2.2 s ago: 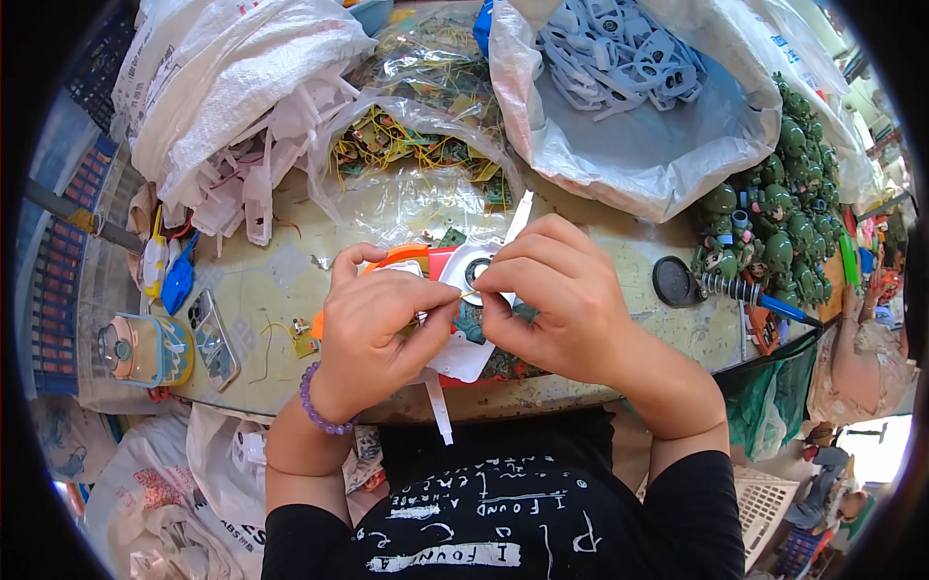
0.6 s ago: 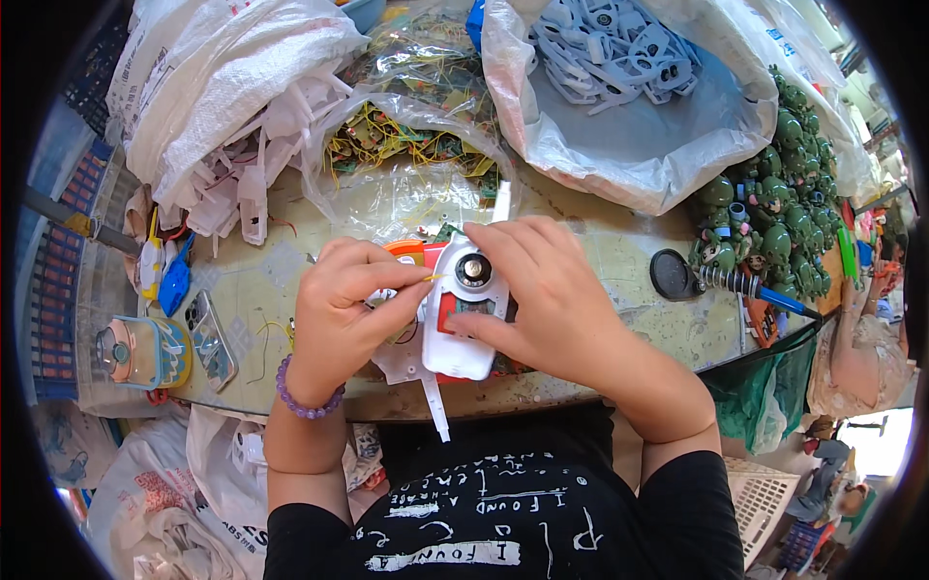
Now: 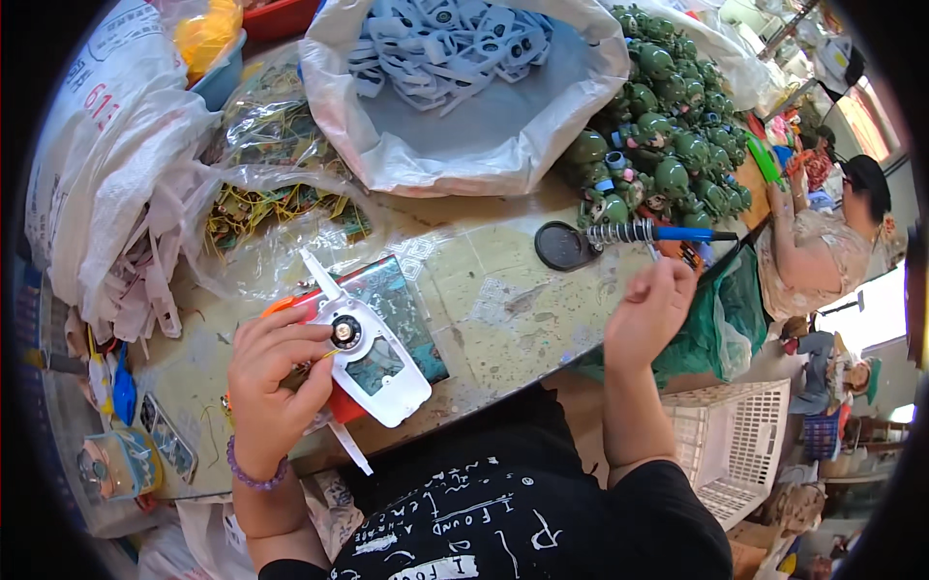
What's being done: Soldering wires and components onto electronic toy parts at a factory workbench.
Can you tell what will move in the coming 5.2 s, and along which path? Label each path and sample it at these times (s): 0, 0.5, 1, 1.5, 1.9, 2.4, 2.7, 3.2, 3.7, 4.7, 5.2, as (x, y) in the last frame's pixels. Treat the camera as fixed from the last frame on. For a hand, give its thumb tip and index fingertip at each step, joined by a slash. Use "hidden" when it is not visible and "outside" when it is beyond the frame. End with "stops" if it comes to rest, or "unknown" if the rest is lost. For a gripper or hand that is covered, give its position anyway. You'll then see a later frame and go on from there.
blue and black soldering iron: (656, 233) (666, 227) (583, 376) (411, 405) (387, 404) (374, 406) (398, 407) (458, 390) (474, 376) (405, 388) (379, 396)
right hand: (655, 266)/(660, 267) (709, 208)/(698, 213) (693, 430)/(691, 382) (511, 481)/(529, 434) (488, 477)/(508, 437) (480, 476)/(491, 437) (510, 476)/(524, 429) (587, 449)/(585, 398) (594, 429)/(593, 382) (507, 456)/(527, 416) (486, 466)/(497, 433)

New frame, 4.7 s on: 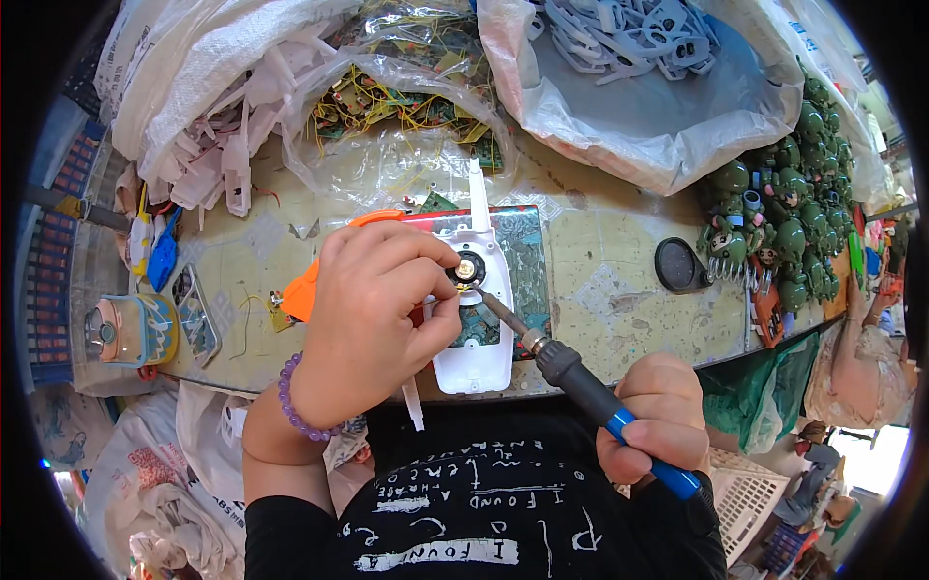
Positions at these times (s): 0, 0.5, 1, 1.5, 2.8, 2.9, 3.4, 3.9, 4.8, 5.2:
white toy front shell with speaker: (473, 297) (473, 297) (473, 297) (473, 297) (470, 291) (460, 287) (358, 298) (379, 304) (262, 425) hidden
white toy back shell with battery box: (408, 384) (408, 384) (408, 384) (408, 384) (408, 384) (408, 384) (354, 362) (356, 328) hidden hidden
blue and black soldering iron: (581, 386) (571, 394) (654, 394) (845, 345) (771, 290) stops
right hand: (586, 465)/(627, 432) (568, 471)/(599, 443) (661, 486)/(675, 433) (875, 364)/(866, 359) (448, 175)/(457, 144) (420, 164)/(429, 127) (396, 432)/(386, 437) (410, 436)/(416, 419) (543, 385)/(542, 364) (564, 377)/(566, 357)

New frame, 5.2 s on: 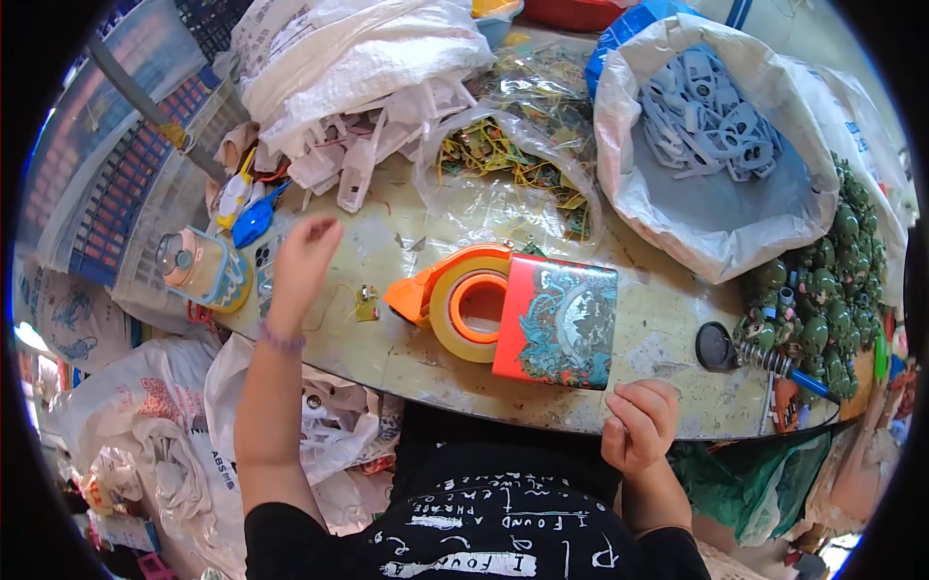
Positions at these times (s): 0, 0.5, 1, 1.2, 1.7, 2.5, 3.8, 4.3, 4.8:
white toy back shell with battery box: (357, 171) (337, 194) (452, 331) (455, 321) (455, 321) (455, 321) (463, 342) stops
small green circuit board with yellow wires: hidden hidden hidden hidden hidden (557, 316) (557, 290) (549, 304) (552, 303)
left hand: (336, 233)/(330, 222) (309, 202)/(311, 189) (472, 316)/(479, 311) (500, 267)/(498, 259) (550, 226)/(558, 223) (505, 312)/(549, 294) (513, 313)/(516, 302) (513, 315)/(513, 305) (516, 312)/(519, 299)
right hand: (606, 413)/(612, 396) (616, 411)/(624, 397) (600, 406)/(602, 393) (607, 409)/(612, 398) (606, 413)/(610, 404) (570, 303)/(540, 279) (574, 286)/(582, 274) (570, 305)/(578, 286) (547, 314)/(551, 292)

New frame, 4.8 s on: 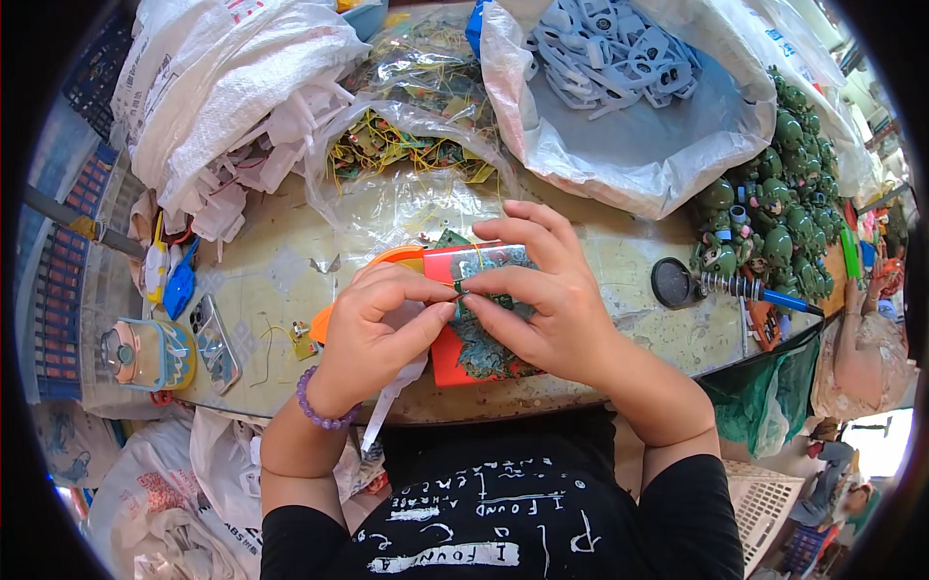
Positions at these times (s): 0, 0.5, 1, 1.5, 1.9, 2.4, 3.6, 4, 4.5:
blue and black soldering iron: (762, 293) (762, 293) (762, 293) (762, 293) (762, 293) (757, 289) (570, 395) stops
white toy back shell with battery box: (405, 355) (402, 353) (376, 397) (371, 416) (376, 415) (373, 416) (396, 337) stops
right hand: (480, 306)/(476, 283) (485, 335)/(489, 325) (491, 338)/(489, 308) (603, 302)/(601, 284) (769, 319)/(778, 311) (795, 283)/(788, 286) (592, 468)/(594, 435) (586, 466)/(588, 434) (592, 461)/(593, 430)

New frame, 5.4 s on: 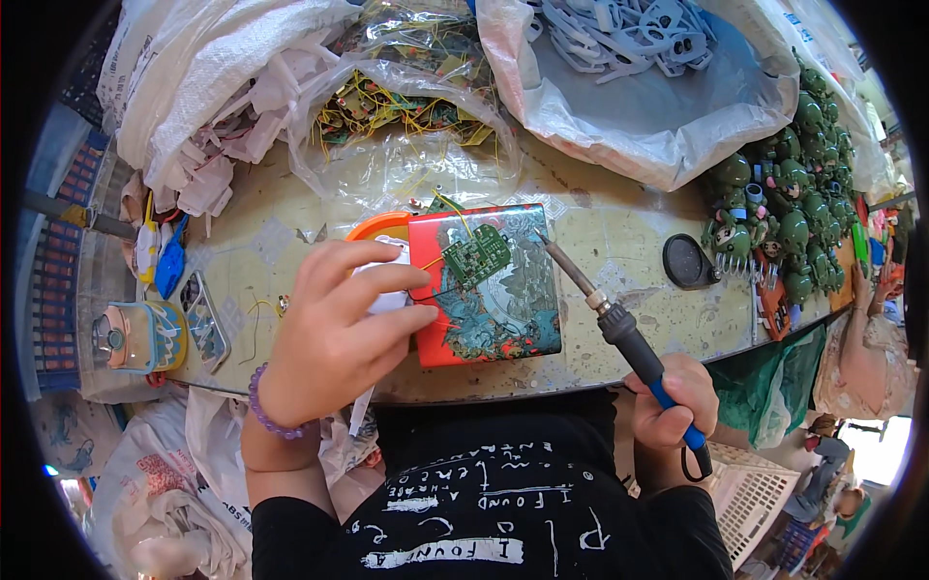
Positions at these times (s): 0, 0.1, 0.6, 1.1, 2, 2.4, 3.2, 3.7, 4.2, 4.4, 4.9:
blue and black soldering iron: (629, 341) (633, 341) (620, 328) (624, 322) (588, 367) (585, 368) (579, 368) (596, 381) (818, 309) (847, 325) (782, 272)
white toy back shell with battery box: (383, 297) (383, 297) (364, 345) (346, 395) hidden hidden hidden hidden hidden hidden hidden
small green circuit board with yellow wires: (476, 255) (476, 255) (475, 259) (483, 259) (468, 264) (467, 265) (467, 265) (467, 267) (461, 259) stops
left hand: (399, 328)/(417, 309) (405, 328)/(422, 317) (429, 303)/(443, 283) (446, 298)/(449, 288) (427, 304)/(434, 297) (426, 305)/(437, 299) (428, 309)/(439, 300) (428, 313)/(438, 300) (438, 303)/(441, 293) (426, 301)/(432, 295) (425, 299)/(431, 294)
right hand: (666, 422)/(664, 379) (671, 419)/(667, 374) (650, 399)/(646, 363) (663, 401)/(657, 351) (629, 433)/(624, 400) (625, 432)/(621, 401) (622, 425)/(615, 400) (634, 450)/(628, 412) (839, 348)/(832, 336) (880, 335)/(865, 330) (809, 258)/(799, 263)

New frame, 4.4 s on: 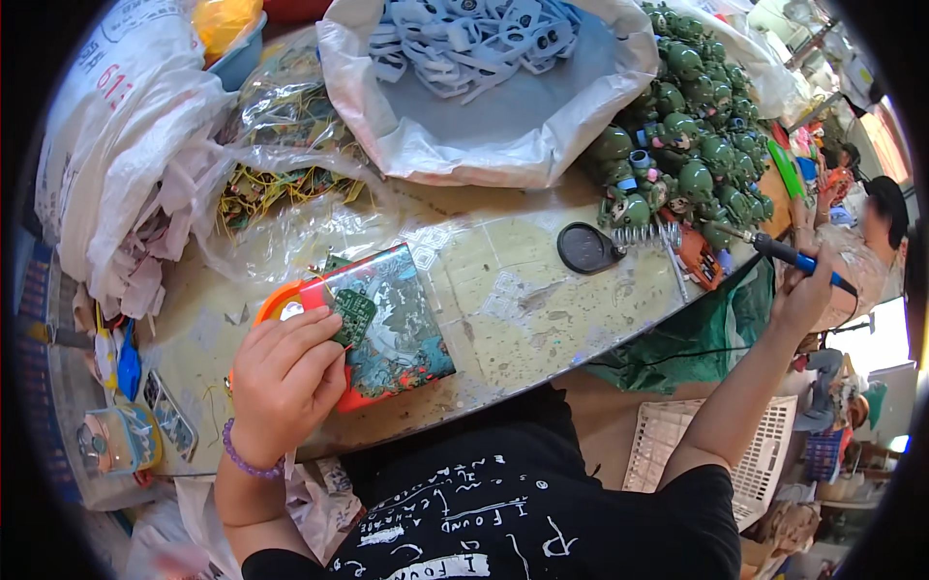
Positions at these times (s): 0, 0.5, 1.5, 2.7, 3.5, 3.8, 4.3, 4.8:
blue and black soldering iron: (780, 251) (687, 226) (685, 247) stops
small green circuit board with yellow wires: (350, 316) (350, 316) (351, 313) (345, 309) (334, 292) (260, 297) (252, 324) (231, 342)
white toy front shell with speaker: hidden hidden hidden (484, 237) (406, 322) (370, 318) (360, 332) (360, 332)
left hand: (333, 354)/(333, 348) (332, 353)/(333, 347) (343, 359)/(335, 347) (337, 350)/(328, 340) (331, 317)/(317, 271) (259, 323)/(235, 255) (260, 352)/(231, 286) (269, 329)/(256, 276)
right hand: (822, 247)/(805, 248) (718, 201)/(709, 210) (598, 224)/(612, 239) (506, 295)/(513, 280) (437, 294)/(425, 280) (376, 274)/(351, 258) (294, 317)/(284, 302) (285, 309)/(263, 301)

